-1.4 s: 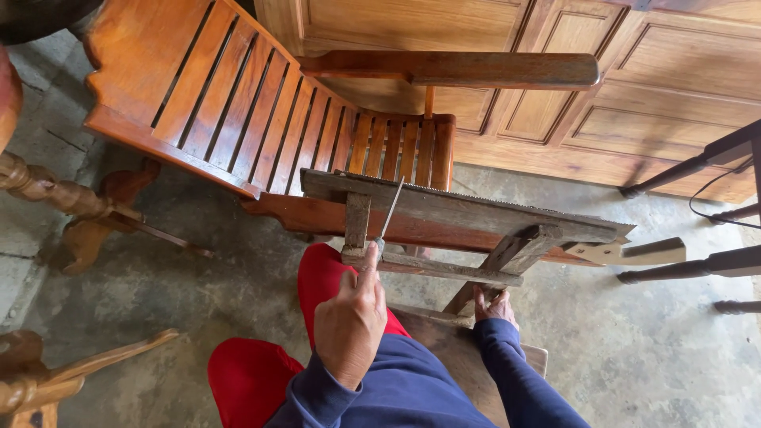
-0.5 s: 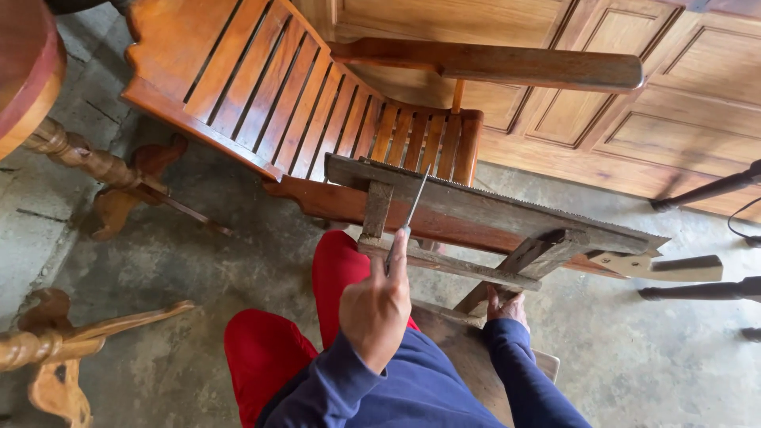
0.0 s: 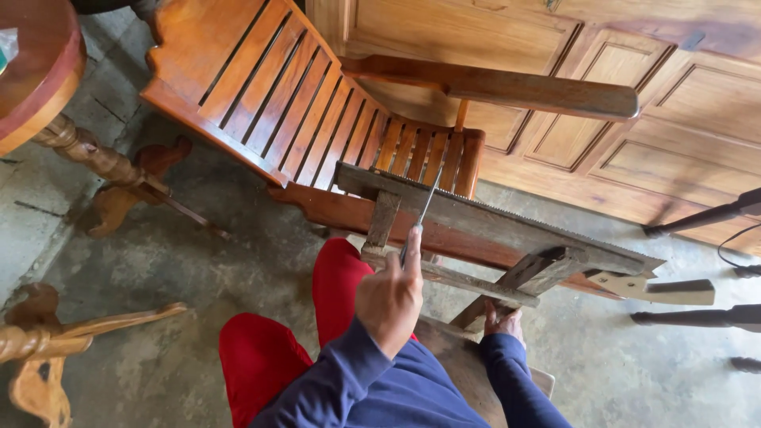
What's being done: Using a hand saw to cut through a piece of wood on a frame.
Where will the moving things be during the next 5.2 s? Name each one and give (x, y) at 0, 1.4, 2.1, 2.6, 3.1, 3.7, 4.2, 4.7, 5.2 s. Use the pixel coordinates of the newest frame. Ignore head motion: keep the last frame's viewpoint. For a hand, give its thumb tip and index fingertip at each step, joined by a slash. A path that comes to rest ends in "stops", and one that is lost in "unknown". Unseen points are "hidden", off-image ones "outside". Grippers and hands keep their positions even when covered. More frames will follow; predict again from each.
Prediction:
slim metal file with grey handle: (423, 212) (433, 183) (428, 193) (431, 190) (408, 237) (427, 196) (429, 192) (427, 200) (421, 208)
left hand: (407, 270)/(411, 225) (420, 231)/(426, 191) (415, 244)/(421, 205) (421, 238)/(425, 202) (393, 290)/(394, 248) (419, 239)/(417, 205) (421, 236)/(419, 201) (418, 246)/(418, 211) (421, 255)/(413, 220)

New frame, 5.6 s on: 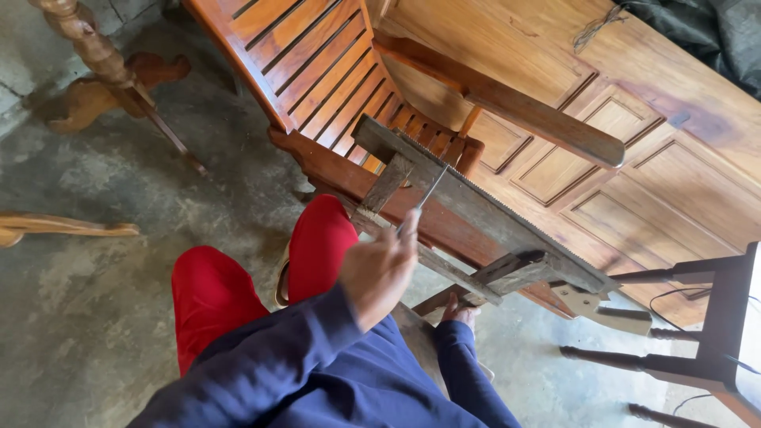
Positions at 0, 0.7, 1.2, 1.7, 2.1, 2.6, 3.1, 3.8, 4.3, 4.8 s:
slim metal file with grey handle: (423, 201) (425, 199) (440, 184) (435, 186) (444, 180) (447, 176) (454, 168) (444, 181) (439, 184) (443, 178)
left hand: (407, 245)/(409, 209) (403, 246)/(412, 205) (422, 225)/(428, 191) (417, 228)/(427, 193) (429, 216)/(433, 187) (425, 216)/(436, 184) (432, 207)/(444, 173) (425, 231)/(436, 191) (425, 231)/(429, 192) (427, 224)/(432, 188)

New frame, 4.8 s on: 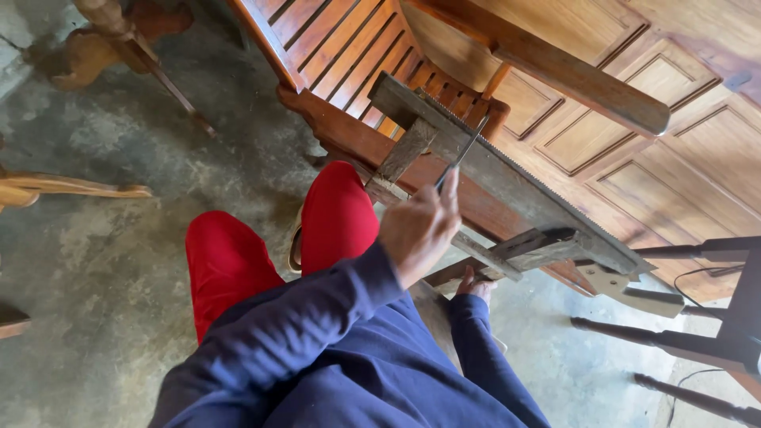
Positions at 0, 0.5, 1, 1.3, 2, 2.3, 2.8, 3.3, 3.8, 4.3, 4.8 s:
slim metal file with grey handle: (461, 155) (465, 144) (476, 141) (419, 192) (440, 172) (442, 173) (470, 140) (473, 130) (469, 134) (458, 156) (457, 159)
left hand: (442, 205)/(449, 165) (445, 187)/(456, 158) (452, 184)/(467, 151) (395, 239)/(410, 196) (408, 222)/(426, 178) (416, 225)/(430, 180) (446, 174)/(462, 145) (450, 169)/(466, 138) (444, 165)/(455, 136) (441, 210)/(445, 167) (436, 213)/(448, 169)

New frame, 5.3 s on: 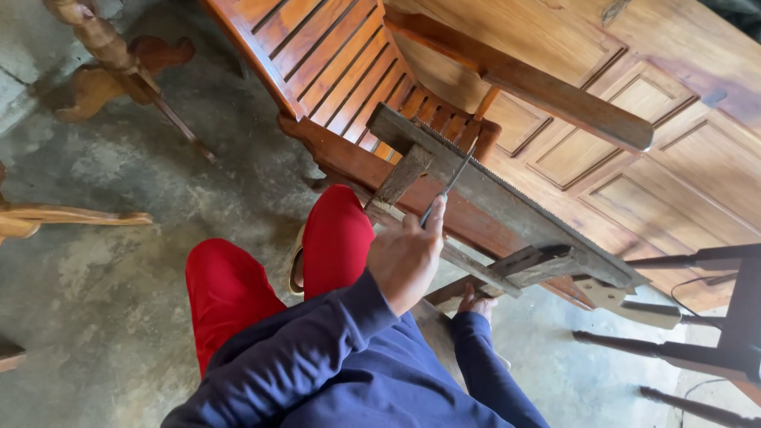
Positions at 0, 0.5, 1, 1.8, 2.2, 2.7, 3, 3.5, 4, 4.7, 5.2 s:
slim metal file with grey handle: (449, 185) (452, 187) (451, 187) (469, 157) (449, 188) (449, 184) (477, 152) (430, 183) (445, 191) (461, 168) (469, 151)
left hand: (430, 238)/(438, 193) (432, 237)/(441, 193) (441, 237)/(441, 192) (451, 193)/(460, 159) (431, 239)/(438, 190) (424, 241)/(433, 194) (456, 191)/(469, 156) (412, 221)/(417, 185) (422, 241)/(432, 195) (455, 207)/(454, 172) (451, 180)/(462, 152)

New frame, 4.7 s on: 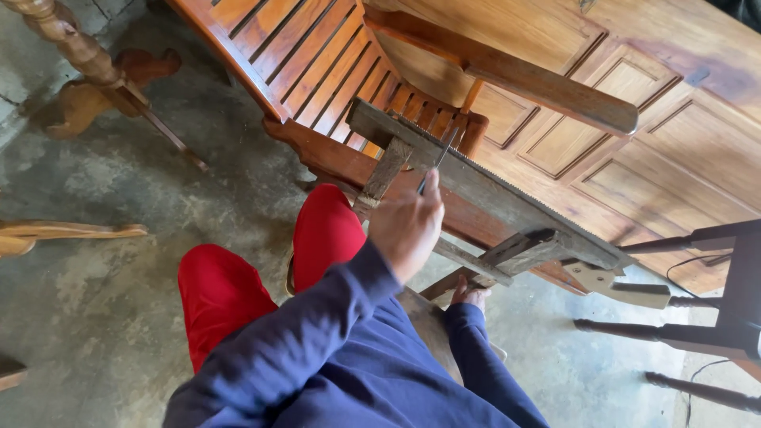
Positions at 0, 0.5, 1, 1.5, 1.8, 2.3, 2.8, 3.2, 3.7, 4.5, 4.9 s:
slim metal file with grey handle: (439, 160) (447, 143) (433, 161) (431, 172) (440, 153) (445, 148) (443, 153) (432, 174) (424, 181) (448, 144) (432, 166)
left hand: (436, 200)/(431, 166) (432, 174)/(441, 145) (412, 199)/(402, 192) (419, 220)/(422, 176) (421, 190)/(430, 154) (430, 190)/(439, 152) (430, 196)/(434, 161) (414, 221)/(421, 177) (406, 230)/(413, 185) (430, 184)/(439, 148) (415, 211)/(422, 169)

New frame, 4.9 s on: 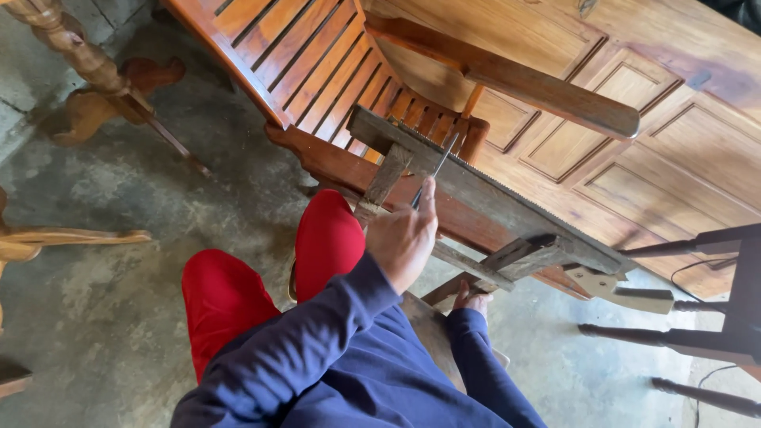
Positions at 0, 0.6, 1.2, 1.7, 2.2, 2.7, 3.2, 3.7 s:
slim metal file with grey handle: (436, 170) (445, 163) (448, 152) (444, 160) (405, 218) (425, 180) (426, 183) (449, 145)
left hand: (419, 214)/(426, 173) (428, 203)/(434, 169) (441, 189)/(444, 160) (440, 198)/(436, 165) (390, 258)/(398, 215) (401, 230)/(412, 187) (401, 233)/(414, 187) (433, 180)/(440, 150)

